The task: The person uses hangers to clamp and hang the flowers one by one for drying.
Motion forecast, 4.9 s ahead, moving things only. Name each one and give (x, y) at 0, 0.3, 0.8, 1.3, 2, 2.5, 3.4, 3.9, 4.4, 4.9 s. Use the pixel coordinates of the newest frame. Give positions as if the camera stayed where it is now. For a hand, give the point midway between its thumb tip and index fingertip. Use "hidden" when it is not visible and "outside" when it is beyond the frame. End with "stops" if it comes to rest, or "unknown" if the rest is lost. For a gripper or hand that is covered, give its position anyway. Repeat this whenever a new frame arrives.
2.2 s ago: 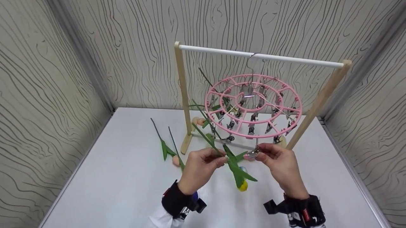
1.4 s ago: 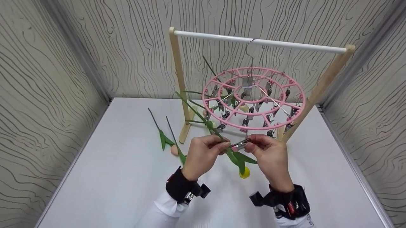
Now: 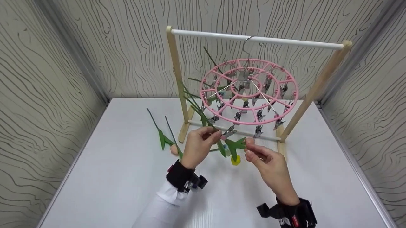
dark blue tulip: (177, 146) (177, 146) (177, 146) (177, 146) (178, 149) (179, 150) (196, 159) (210, 160) (218, 159) (221, 165)
left hand: (226, 139) (221, 134) (215, 132) (205, 140) (190, 165) (191, 165) (214, 176) (229, 177) (228, 170) (224, 164)
right hand: (251, 155) (258, 165) (266, 170) (268, 173) (265, 184) (263, 193) (253, 185) (239, 176) (239, 182) (247, 181)

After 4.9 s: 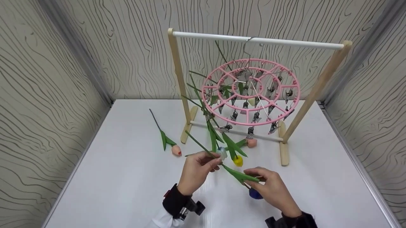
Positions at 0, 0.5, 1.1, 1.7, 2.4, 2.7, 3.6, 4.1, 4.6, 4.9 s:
dark blue tulip: (223, 165) (227, 164) (232, 162) (231, 162) (229, 148) (229, 146) (230, 145) (229, 143) (227, 139) (227, 139)
left hand: (226, 165) (230, 163) (235, 160) (232, 156) (233, 147) (235, 146) (237, 142) (237, 142) (233, 139) (229, 138)
right hand: (248, 181) (287, 138) (277, 131) (269, 141) (251, 145) (247, 145) (248, 142) (245, 145) (250, 147) (254, 151)

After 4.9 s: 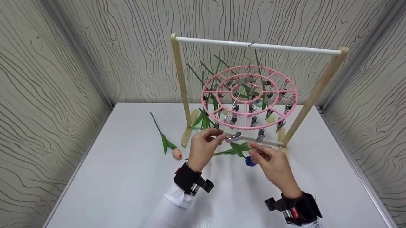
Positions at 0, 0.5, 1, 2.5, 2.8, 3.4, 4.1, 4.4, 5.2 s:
peach tulip: (226, 151) (226, 151) (226, 151) (227, 158) (222, 162) (223, 179) (235, 185) (238, 185) (229, 184)
left hand: (229, 140) (216, 146) (196, 161) (202, 176) (194, 177) (194, 174) (207, 174) (212, 163) (226, 181)
right hand: (254, 154) (262, 163) (273, 175) (280, 189) (279, 190) (262, 191) (251, 200) (251, 200) (246, 197)

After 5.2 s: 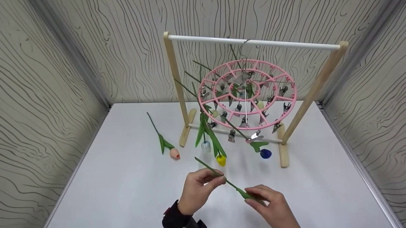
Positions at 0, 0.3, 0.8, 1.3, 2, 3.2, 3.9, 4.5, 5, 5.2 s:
peach tulip: (237, 189) (235, 187) (235, 186) (235, 185) (234, 175) (235, 157) (236, 157) (237, 158) (238, 158) (238, 162)
left hand: (231, 182) (229, 181) (229, 180) (229, 179) (228, 171) (229, 154) (232, 153) stops
right hand: (251, 196) (285, 163) (285, 125) (281, 127) (272, 140) (252, 154) stops

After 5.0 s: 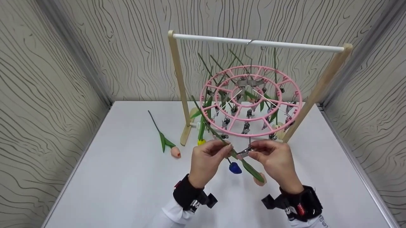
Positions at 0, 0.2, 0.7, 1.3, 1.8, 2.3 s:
peach tulip: (239, 158) (240, 161) (234, 143) (231, 139) stops
left hand: (237, 152) (236, 152) (230, 147) (222, 144) (197, 151) unknown
right hand: (253, 155) (252, 154) (257, 152) (269, 162) (278, 177) unknown

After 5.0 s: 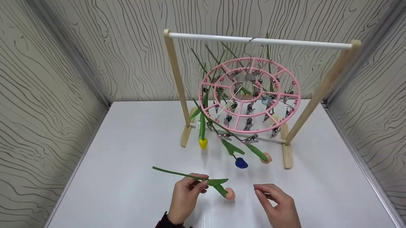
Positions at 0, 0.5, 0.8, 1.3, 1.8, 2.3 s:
peach tulip: (207, 181) (227, 188) (232, 190) (233, 194) (228, 191) hidden
left hand: (214, 184) (232, 192) (230, 190) (219, 185) (213, 182) unknown
right hand: (259, 193) (235, 193) (238, 198) (249, 199) (304, 122) unknown

